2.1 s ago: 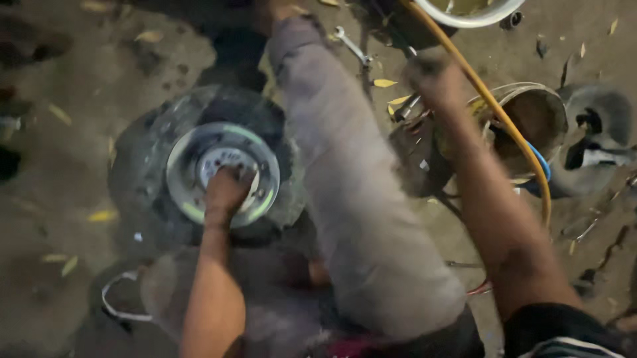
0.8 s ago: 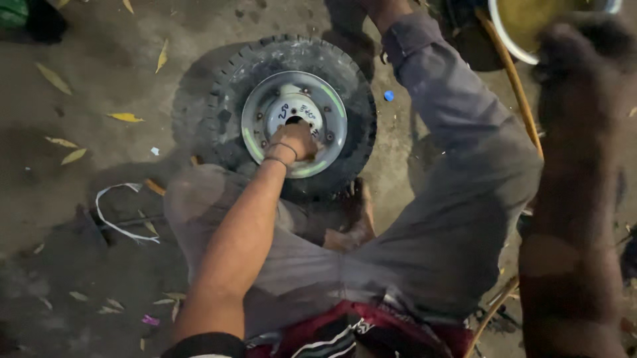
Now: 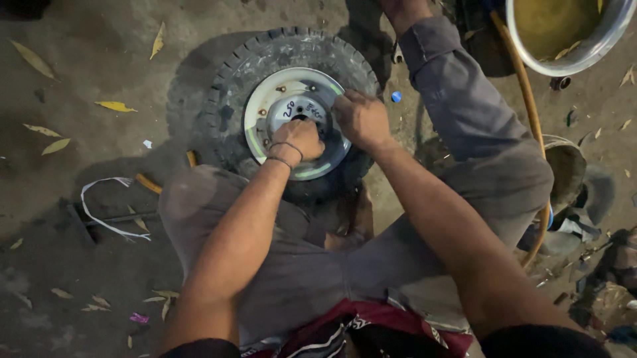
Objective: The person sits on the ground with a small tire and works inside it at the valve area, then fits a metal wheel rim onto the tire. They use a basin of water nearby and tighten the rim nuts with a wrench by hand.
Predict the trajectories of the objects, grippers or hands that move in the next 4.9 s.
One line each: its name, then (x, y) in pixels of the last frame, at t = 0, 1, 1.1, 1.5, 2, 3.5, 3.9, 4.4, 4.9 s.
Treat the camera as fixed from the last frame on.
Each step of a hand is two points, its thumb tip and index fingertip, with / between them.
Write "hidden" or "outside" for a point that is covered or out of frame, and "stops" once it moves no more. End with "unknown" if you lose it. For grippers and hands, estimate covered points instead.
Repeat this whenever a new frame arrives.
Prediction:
small black tire with silver metal rim: (298, 123) (297, 123) (296, 123) (296, 124) (296, 124) (296, 123) (294, 125) (292, 125) (284, 125)
left hand: (317, 142)/(311, 135) (314, 142)/(309, 136) (315, 141)/(309, 135) (315, 141)/(309, 136) (316, 141)/(309, 136) (314, 140)/(308, 135) (310, 141)/(303, 134) (309, 141)/(300, 133) (300, 140)/(287, 130)
right hand: (337, 112)/(339, 109) (339, 113)/(337, 108) (335, 115)/(332, 110) (338, 118)/(336, 113) (335, 118)/(335, 113) (337, 115)/(336, 112) (333, 119)/(328, 108) (330, 116)/(323, 105) (323, 113)/(322, 107)

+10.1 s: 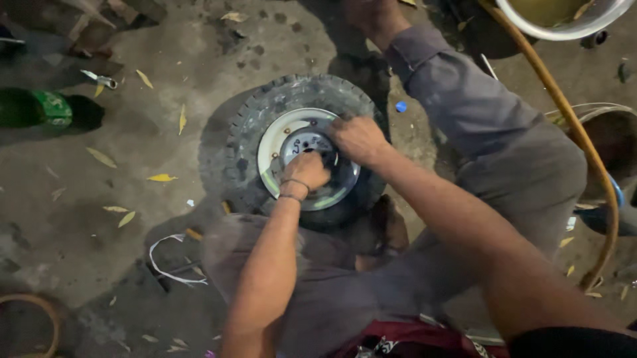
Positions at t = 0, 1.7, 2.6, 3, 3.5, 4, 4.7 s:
small black tire with silver metal rim: (309, 159) (312, 154) (311, 155) (313, 150) (319, 147) (313, 152) (318, 148)
right hand: (339, 143)/(336, 137) (558, 57)/(556, 46) (442, 75)/(446, 70) (485, 46)/(485, 44) (346, 103)/(342, 97) (323, 127)/(316, 123) (333, 131)/(336, 133)

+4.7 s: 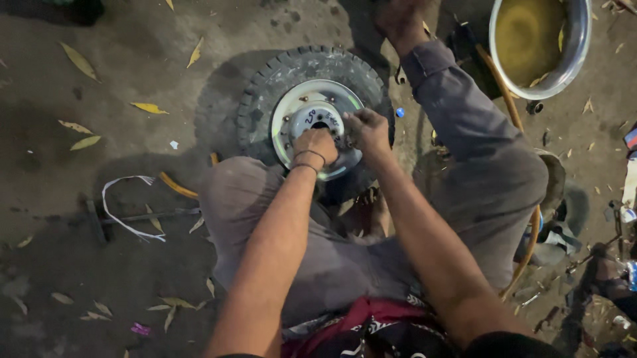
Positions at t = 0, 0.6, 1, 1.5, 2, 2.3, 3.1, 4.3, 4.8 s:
small black tire with silver metal rim: (320, 129) (321, 129) (320, 130) (320, 130) (320, 130) (320, 131) (320, 130) (310, 135) (304, 135)
left hand: (329, 146)/(328, 142) (333, 144)/(331, 141) (332, 146)/(330, 143) (332, 148)/(328, 143) (329, 148)/(327, 145) (329, 149)/(327, 145) (328, 152)/(326, 146) (325, 149)/(314, 145) (317, 160)/(305, 153)
right hand: (346, 113)/(345, 117) (328, 97)/(337, 96) (327, 94)/(337, 96) (324, 95)/(337, 97) (326, 94)/(334, 98) (324, 97)/(333, 97) (325, 99)/(332, 100) (507, 17)/(510, 16) (439, 93)/(445, 85)

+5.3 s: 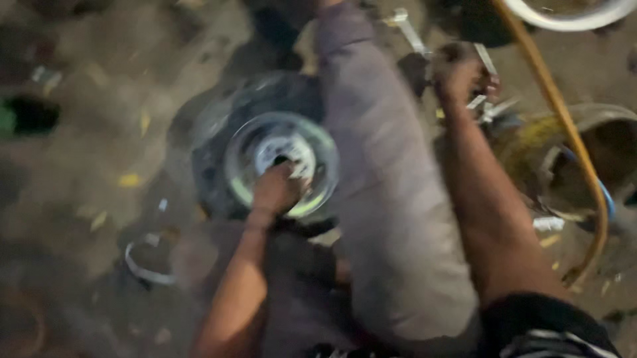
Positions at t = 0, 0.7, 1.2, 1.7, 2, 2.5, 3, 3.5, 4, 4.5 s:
small black tire with silver metal rim: (282, 164) (301, 145) (300, 152) (307, 145) (309, 143) (302, 150) stops
left hand: (305, 180)/(295, 171) (316, 166)/(316, 157) (325, 166)/(323, 151) (324, 168)/(323, 159) (328, 169)/(327, 159) (327, 163)/(327, 153) (328, 164)/(327, 155) (326, 165)/(327, 161) (328, 169)/(327, 159) (326, 170)/(322, 159)
right hand: (439, 49)/(444, 41) (314, 115)/(315, 103) (261, 128)/(268, 122) (296, 132)/(288, 120) (291, 125)/(290, 124) (269, 132)/(273, 121) (265, 134)/(271, 126) stops

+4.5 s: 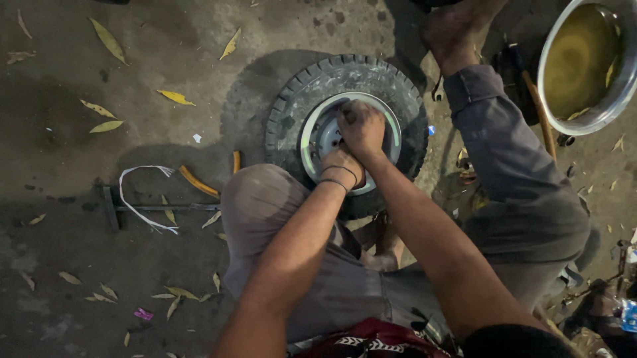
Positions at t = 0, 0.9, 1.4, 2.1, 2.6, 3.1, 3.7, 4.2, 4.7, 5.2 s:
small black tire with silver metal rim: (350, 143) (349, 143) (347, 144) (317, 146) (323, 151) (343, 140) (352, 137) stops
left hand: (357, 168)/(352, 158) (358, 166)/(354, 156) (355, 168)/(352, 158) (337, 180)/(323, 154) (344, 184)/(330, 159) (351, 160)/(346, 154) (366, 159)/(357, 152) (370, 169)/(364, 165) (367, 166)/(362, 164) (364, 166)/(360, 165)
right hand: (335, 113)/(344, 109) (336, 114)/(346, 111) (333, 117)/(344, 116) (484, 100)/(487, 98) (454, 107)/(459, 111) (507, 99)/(508, 97) (358, 115)/(359, 106) (323, 127)/(327, 119) (378, 128)/(374, 115) (355, 127)/(354, 124)

